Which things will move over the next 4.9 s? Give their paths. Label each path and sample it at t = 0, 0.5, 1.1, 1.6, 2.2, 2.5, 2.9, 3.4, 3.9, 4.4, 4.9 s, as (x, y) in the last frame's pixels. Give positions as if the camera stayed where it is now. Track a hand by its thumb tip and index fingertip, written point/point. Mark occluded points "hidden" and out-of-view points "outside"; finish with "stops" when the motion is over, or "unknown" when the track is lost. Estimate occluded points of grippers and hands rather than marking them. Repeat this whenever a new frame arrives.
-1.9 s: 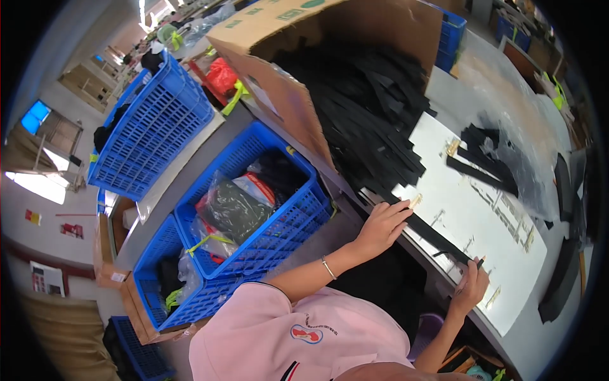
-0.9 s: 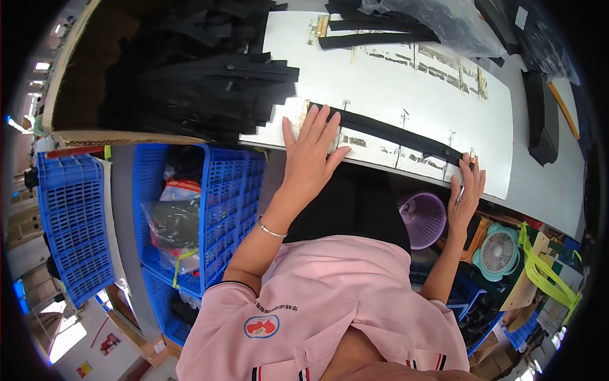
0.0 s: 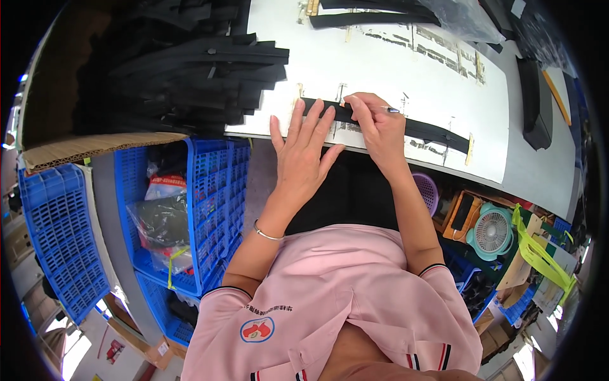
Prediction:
pen: (377, 108) (372, 108) (365, 113) (428, 122) (426, 125) (421, 127) (435, 133) (468, 140) (460, 137) (460, 144) (455, 139)
black zipper: (400, 126) (400, 126) (400, 126) (389, 123) (388, 123) (387, 123) (387, 123) (391, 124) (383, 123) (382, 123) (379, 120)
right hand: (353, 101)/(349, 100) (348, 101)/(346, 99) (347, 112)/(343, 113) (415, 112)/(406, 117) (412, 113)/(405, 118) (406, 119)/(401, 128) (422, 122)/(410, 130) (461, 127)/(449, 130) (455, 127)/(444, 130) (454, 130)/(444, 134) (449, 133)/(441, 138)

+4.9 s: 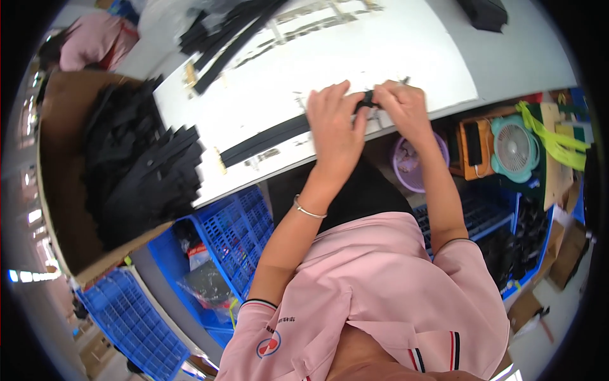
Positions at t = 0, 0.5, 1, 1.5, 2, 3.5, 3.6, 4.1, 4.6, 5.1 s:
pen: (391, 90) (416, 87) (413, 85) (403, 115) (420, 123) (278, 124) (280, 125) (290, 126) (340, 99) (338, 103)
black zipper: (304, 124) (297, 80) stops
black zipper: hidden (144, 169) (143, 174) (256, 134) (309, 120) stops
left hand: (363, 112)/(358, 96) (343, 95)/(326, 69) (183, 151)/(180, 138) (323, 128)/(313, 106) unknown
right hand: (378, 89)/(377, 98) (407, 77)/(396, 82) (399, 75)/(388, 79) (374, 94)/(370, 74) (405, 112)/(404, 92) (260, 129)/(263, 128) (261, 131)/(264, 130) (270, 133)/(273, 137) (320, 99)/(322, 106) (315, 102)/(320, 107)

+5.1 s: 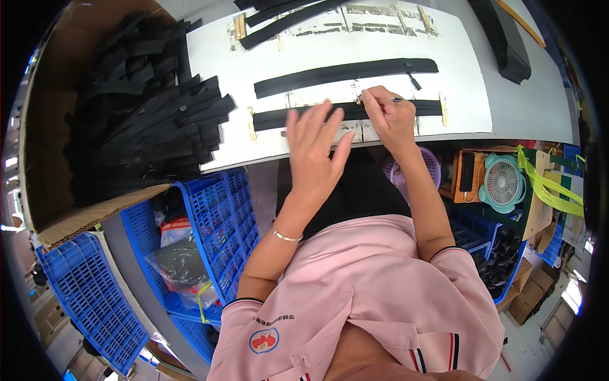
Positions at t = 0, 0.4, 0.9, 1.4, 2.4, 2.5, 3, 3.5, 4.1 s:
pen: (383, 101) (387, 107) (382, 107) (437, 103) (422, 100) (431, 103) (444, 108) stops
black zipper: (349, 110) (350, 109) (351, 109) (360, 108) (342, 108) (342, 109) (342, 62) stops
left hand: (345, 135)/(334, 111) (350, 119)/(349, 113) (349, 119)/(348, 113) (374, 117)/(376, 110) (395, 110)/(397, 103) (392, 116)/(396, 103) (388, 83)/(378, 57) (214, 126)/(214, 110) (213, 124)/(209, 102)
right hand: (363, 94)/(364, 100) (366, 100)/(367, 107) (368, 106)/(369, 114) (426, 93)/(418, 98) (414, 95)/(409, 102) (423, 96)/(414, 104) (435, 97)/(424, 101) (432, 98)/(424, 100) (428, 98)/(421, 101)

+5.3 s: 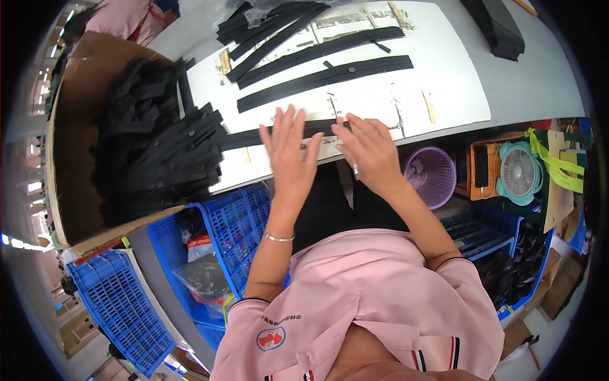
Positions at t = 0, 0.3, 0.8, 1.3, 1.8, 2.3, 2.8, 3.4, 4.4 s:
pen: (353, 160) (398, 144) (436, 132) (312, 116) (302, 120) (299, 128) (363, 104) (358, 107) (396, 108)
black zipper: (257, 137) (309, 129) (337, 124) (354, 118) (347, 121) (341, 123) (334, 125) stops
left hand: (317, 138)/(302, 111) (308, 155)/(294, 129) (297, 163)/(275, 138) (303, 162)/(277, 139) unknown
right hand: (346, 142)/(342, 123) (386, 133)/(386, 113) (426, 118)/(424, 103) (291, 121)/(288, 120) (283, 127)/(286, 128) (283, 136)/(288, 138) (341, 106)/(340, 112) (340, 107)/(343, 112) (378, 104)/(373, 112)

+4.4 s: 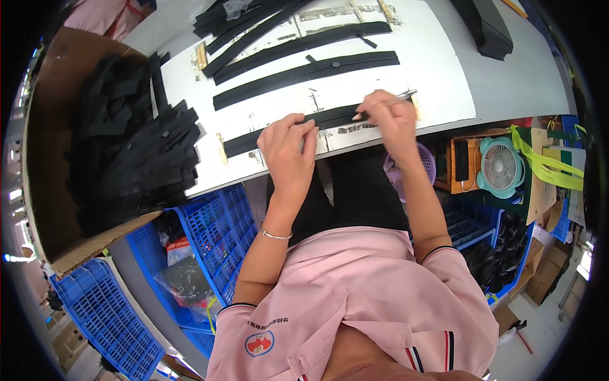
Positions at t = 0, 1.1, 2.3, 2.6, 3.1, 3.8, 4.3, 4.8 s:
pen: (385, 106) (405, 102) (431, 102) (426, 100) (399, 106) (401, 106) (408, 90) (376, 155)
black zipper: (321, 120) hidden (318, 120) (306, 85) (303, 86) (363, 73) (363, 73) (344, 45)
black zipper: hidden hidden hidden hidden (138, 154) (267, 123) (295, 112) (297, 115)
right hand: (367, 102)/(361, 110) (389, 94)/(386, 102) (417, 92)/(406, 93) (405, 89)/(402, 80) (382, 90)/(375, 76) (383, 92)/(379, 78) (393, 79)/(388, 64) (364, 136)/(363, 121)

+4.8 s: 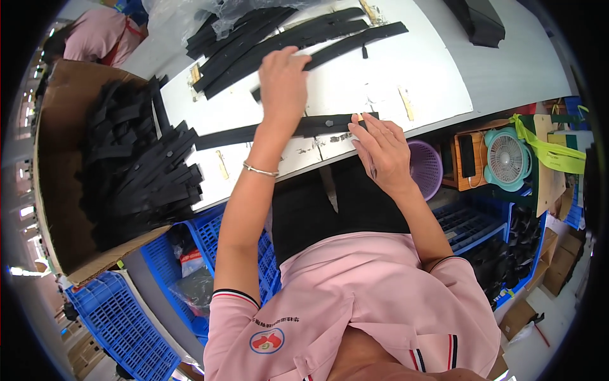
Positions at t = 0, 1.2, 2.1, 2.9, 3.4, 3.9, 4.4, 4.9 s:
pen: (371, 160) (386, 127) (281, 129) (346, 104) (339, 108) (337, 116) (389, 143) (391, 149)
black zipper: (290, 128) (308, 128) (317, 126) (309, 129) (309, 130) (310, 130) (313, 128) (320, 127)
left hand: (309, 75)/(308, 59) (283, 173)/(252, 152) (286, 172)/(256, 152) (284, 173)/(253, 153) (329, 158)/(306, 134) (324, 156)/(307, 135) (318, 157)/(306, 135) (339, 144)/(333, 126)
right hand: (357, 141)/(354, 127) (357, 116)/(347, 107) (262, 135)/(265, 134) (324, 105)/(322, 110) (321, 110)/(322, 113) (319, 119)/(324, 126) (364, 125)/(366, 112) (380, 128)/(384, 110)

